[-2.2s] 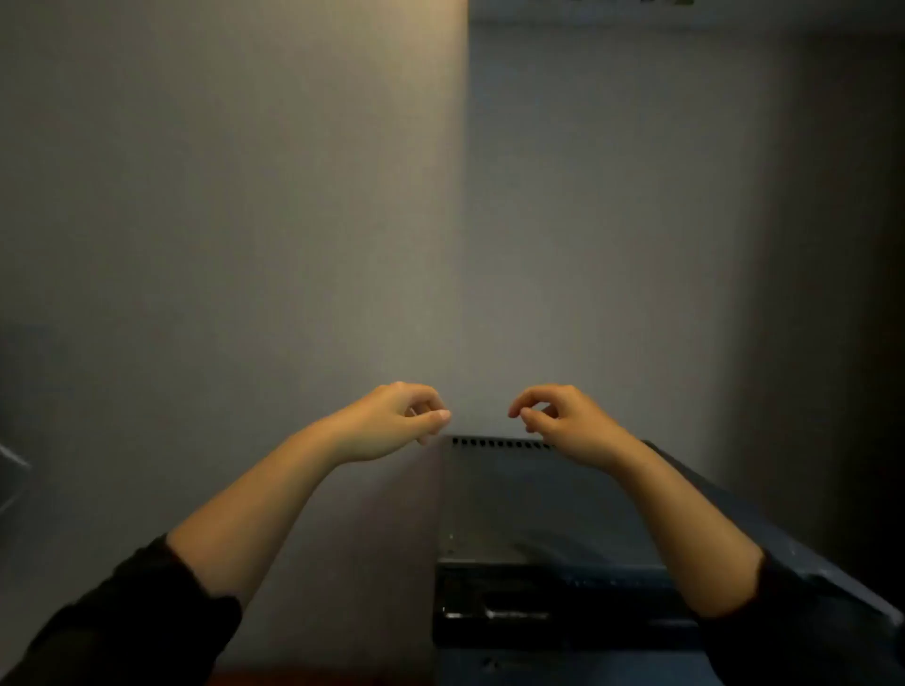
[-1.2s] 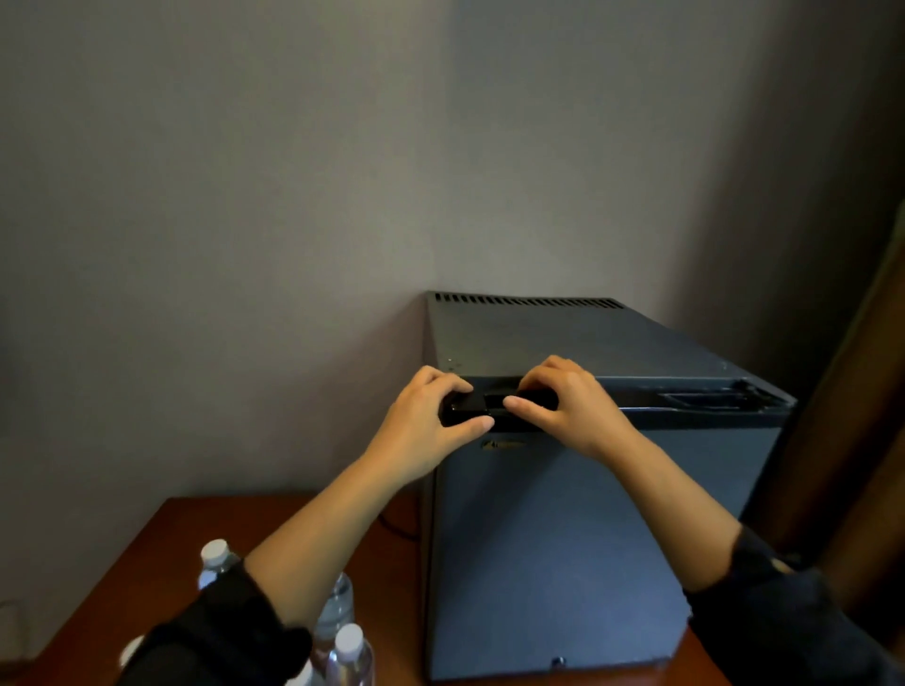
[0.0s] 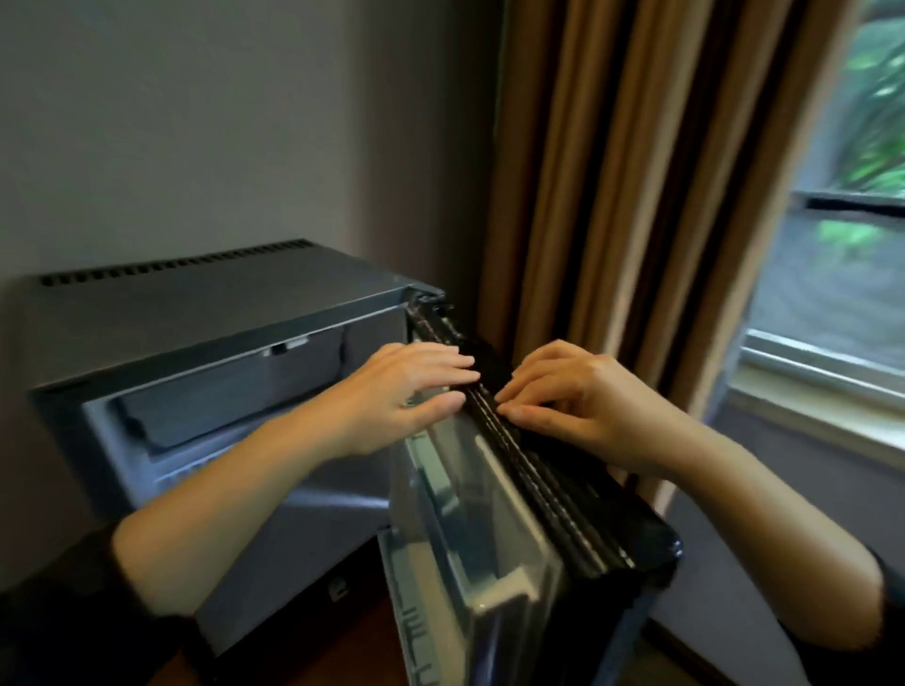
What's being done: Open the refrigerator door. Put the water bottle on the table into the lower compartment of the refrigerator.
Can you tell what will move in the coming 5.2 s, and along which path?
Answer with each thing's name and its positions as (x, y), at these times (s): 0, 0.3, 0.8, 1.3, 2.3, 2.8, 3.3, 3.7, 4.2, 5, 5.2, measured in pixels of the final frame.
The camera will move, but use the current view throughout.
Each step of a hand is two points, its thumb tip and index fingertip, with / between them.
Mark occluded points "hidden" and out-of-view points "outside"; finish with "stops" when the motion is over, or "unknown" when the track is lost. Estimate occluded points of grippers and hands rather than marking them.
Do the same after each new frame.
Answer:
mini fridge door: (502, 537) (549, 514) (557, 458) (558, 438) (465, 480) stops
clear water bottle with white cap: outside outside outside outside outside outside outside outside outside (335, 676) (307, 614)
left hand: (470, 397)/(486, 370) (550, 381)/(560, 345) (598, 338)/(591, 309) (549, 311)/(557, 283) outside/(78, 662) outside outside outside outside outside/(326, 661) (302, 636)/(296, 612)
right hand: (502, 415)/(489, 409) (603, 399)/(584, 369) (610, 344)/(615, 305) (583, 311)/(584, 283) (239, 598)/(225, 607) outside outside outside outside (330, 685)/(314, 641) (295, 626)/(285, 580)

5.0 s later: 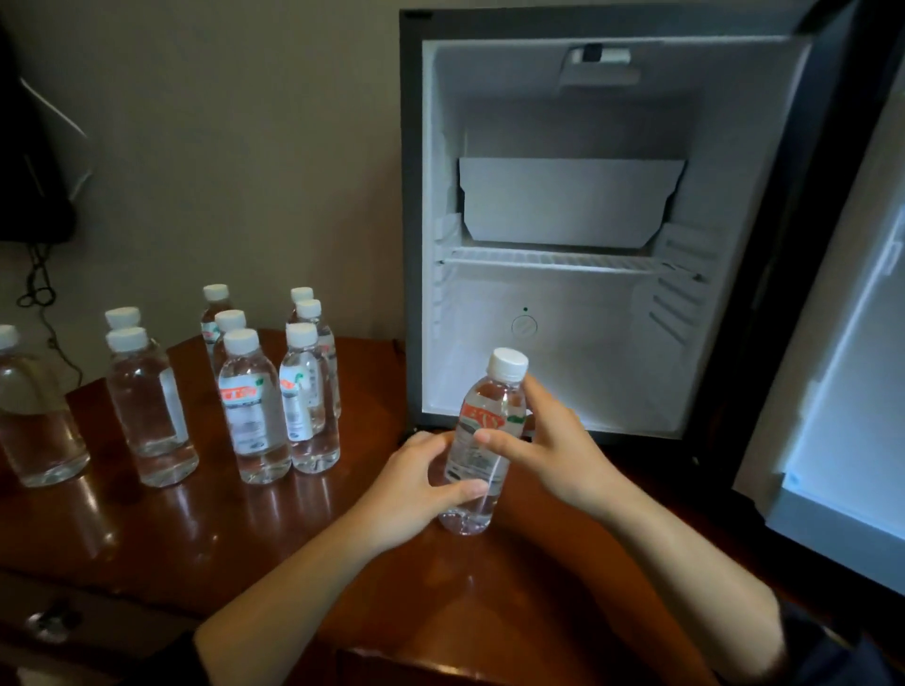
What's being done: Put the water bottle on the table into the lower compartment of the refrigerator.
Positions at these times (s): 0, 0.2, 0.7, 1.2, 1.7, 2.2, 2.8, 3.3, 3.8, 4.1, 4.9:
clear water bottle with white cap: (485, 443) (494, 381) (492, 332) (482, 311) (475, 305) (469, 310) stops
clear water bottle with white cap: (308, 400) (308, 400) (308, 400) (308, 400) (308, 400) (308, 400) (308, 400) (311, 399) (334, 438) (372, 469) (480, 367)
left hand: (489, 480)/(486, 437) (480, 405)/(488, 387) (483, 358)/(470, 334) (480, 337)/(461, 320) (478, 340)/(458, 323) (460, 380)/(471, 373) (313, 485)/(315, 463) (312, 467)/(291, 426) (345, 481)/(330, 426) (390, 515)/(373, 469) (478, 391)/(464, 359)
right hand: (474, 434)/(484, 388) (477, 372)/(493, 336) (477, 326)/(490, 302) (469, 306)/(487, 282) (462, 298)/(484, 293) (466, 328)/(479, 316) (335, 420)/(343, 382) (285, 391)/(306, 350) (315, 434)/(322, 382) (356, 467)/(359, 410) (466, 356)/(483, 317)

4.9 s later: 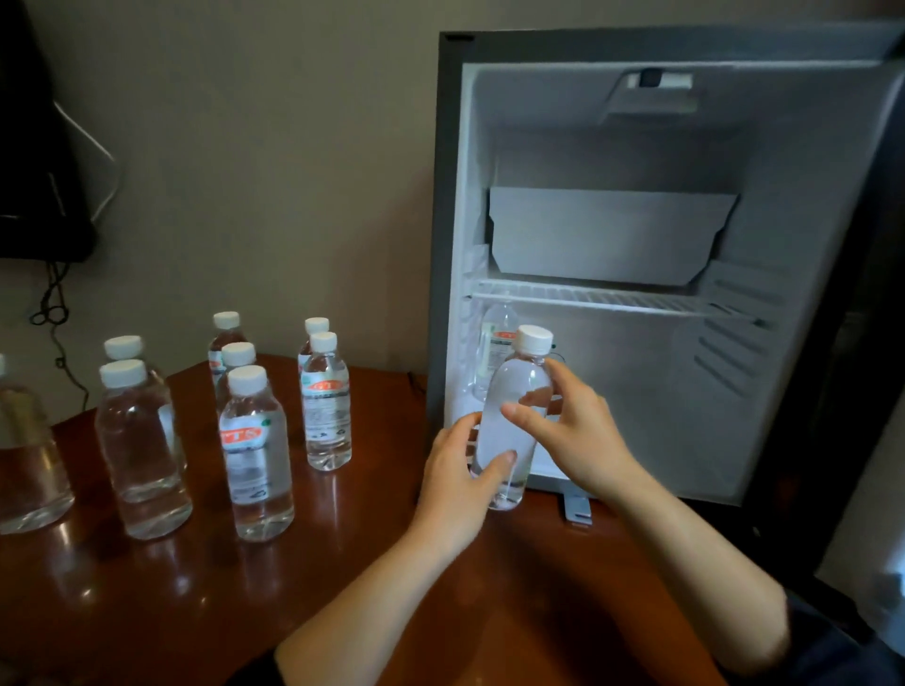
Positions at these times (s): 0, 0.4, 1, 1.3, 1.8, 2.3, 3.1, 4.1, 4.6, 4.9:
clear water bottle with white cap: (513, 419) (507, 385) (494, 362) stops
clear water bottle with white cap: (256, 454) (256, 454) (256, 454) (256, 454) (256, 454) (256, 454) (255, 451) (429, 547) (562, 437) (570, 405)
left hand: (511, 447)/(494, 408) (501, 428)/(487, 380) (510, 412)/(484, 375) (511, 406)/(484, 370) (481, 443)/(499, 442) (301, 547)/(306, 526) (274, 487)/(264, 449) (448, 611)/(443, 542) (547, 484)/(534, 437) (557, 451)/(543, 405)
right hand: (499, 407)/(518, 361) (490, 373)/(514, 344) (478, 346)/(506, 325) (479, 340)/(513, 318) (488, 400)/(494, 397) (351, 499)/(351, 486) (233, 451)/(240, 403) (412, 560)/(427, 481) (542, 436)/(570, 388) (551, 396)/(583, 363)

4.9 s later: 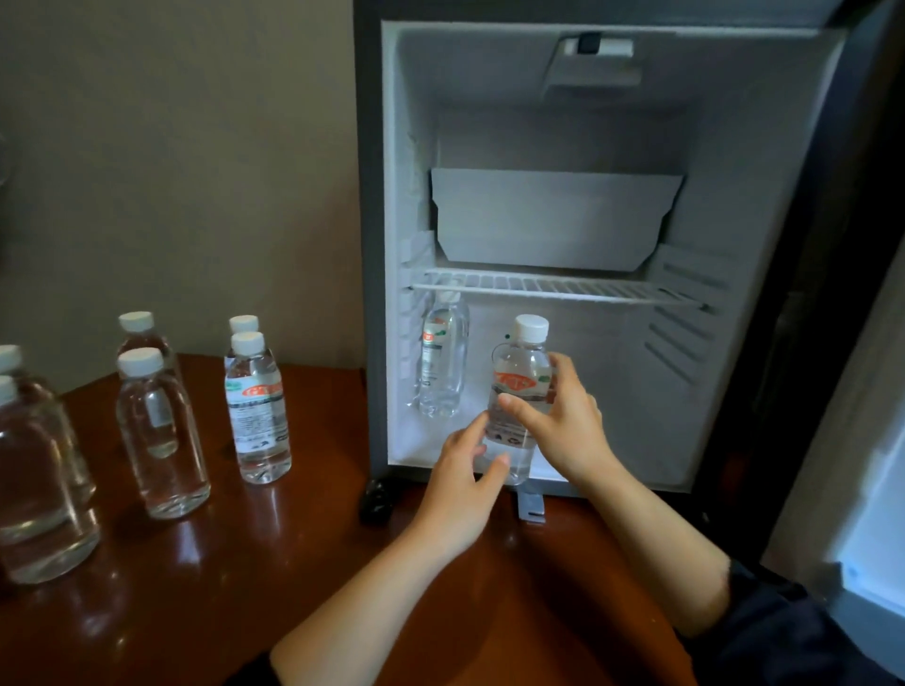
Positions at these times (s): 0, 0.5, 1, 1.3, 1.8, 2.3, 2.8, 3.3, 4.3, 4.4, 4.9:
clear water bottle with white cap: (518, 402) (503, 365) (490, 342) stops
clear water bottle with white cap: (161, 436) (161, 436) (161, 436) (161, 436) (161, 436) (161, 436) (157, 429) (174, 438) (353, 555) (386, 551) (509, 414)
left hand: (505, 451)/(490, 402) (499, 415)/(479, 373) (503, 400)/(477, 361) (500, 407)/(490, 368) (460, 447)/(464, 412) (231, 518)/(222, 521) (199, 488)/(144, 435) (203, 479)/(165, 443) (367, 657)/(357, 574) (396, 646)/(380, 574) (506, 465)/(499, 426)
right hand: (498, 393)/(532, 356) (484, 358)/(517, 329) (474, 336)/(504, 311) (474, 340)/(498, 322) (496, 411)/(496, 403) (317, 489)/(316, 471) (136, 439)/(157, 396) (123, 435)/(151, 394) (340, 561)/(337, 508) (374, 554)/(377, 497) (499, 402)/(510, 367)

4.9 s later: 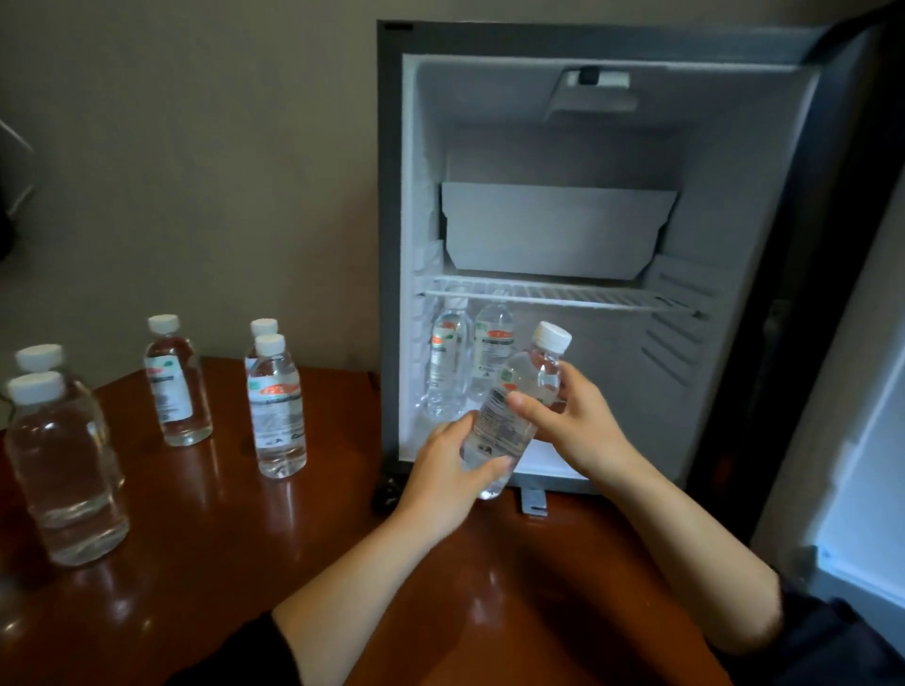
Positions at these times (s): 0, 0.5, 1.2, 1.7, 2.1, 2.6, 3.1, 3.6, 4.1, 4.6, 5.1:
clear water bottle with white cap: (515, 412) (517, 382) (491, 358) stops
clear water bottle with white cap: (277, 407) (277, 407) (277, 407) (277, 407) (277, 407) (274, 406) (280, 405) (274, 431) (291, 513) (449, 475) (555, 400)
left hand: (512, 458)/(505, 423) (510, 424)/(492, 386) (486, 400)/(472, 373) (472, 435)/(479, 424) (369, 482)/(382, 480) (259, 462)/(262, 450) (294, 434)/(283, 412) (290, 459)/(280, 430) (313, 555)/(306, 515) (468, 516)/(461, 487) (544, 439)/(532, 395)
right hand: (506, 399)/(516, 368) (503, 372)/(519, 347) (480, 347)/(506, 327) (477, 394)/(487, 384) (371, 434)/(368, 438) (269, 410)/(298, 368) (250, 401)/(268, 363) (243, 423)/(267, 386) (265, 517)/(285, 454) (431, 460)/(450, 417) (537, 391)/(563, 359)

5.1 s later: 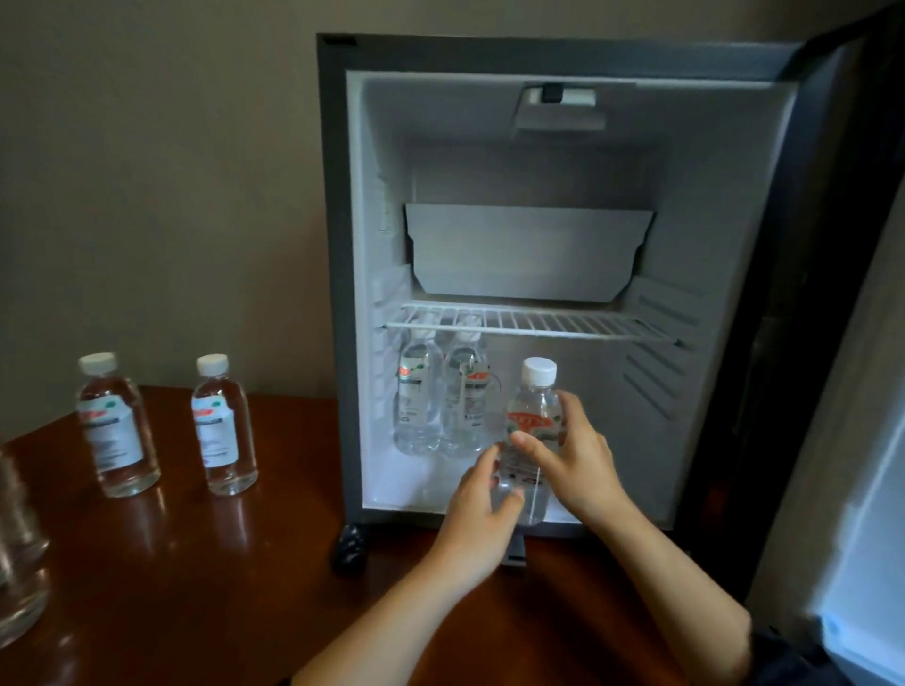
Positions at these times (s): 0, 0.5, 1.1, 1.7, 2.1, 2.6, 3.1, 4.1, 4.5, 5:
clear water bottle with white cap: (530, 441) (524, 401) (512, 374) (505, 378) stops
clear water bottle with white cap: outside outside outside outside outside outside outside (19, 617) (194, 629) (404, 534)
left hand: (519, 485)/(506, 435) (515, 449)/(497, 405) (521, 436)/(496, 392) (516, 460)/(507, 424) (444, 529)/(455, 518) (122, 670)/(148, 634) outside outside/(20, 639) outside/(205, 650) (424, 602)/(414, 558)
right hand: (510, 432)/(538, 394) (506, 389)/(524, 362) (493, 366)/(512, 346) (523, 416)/(519, 413) (464, 496)/(459, 491) (219, 615)/(217, 602) outside outside (151, 659)/(159, 581) (380, 533)/(401, 497)

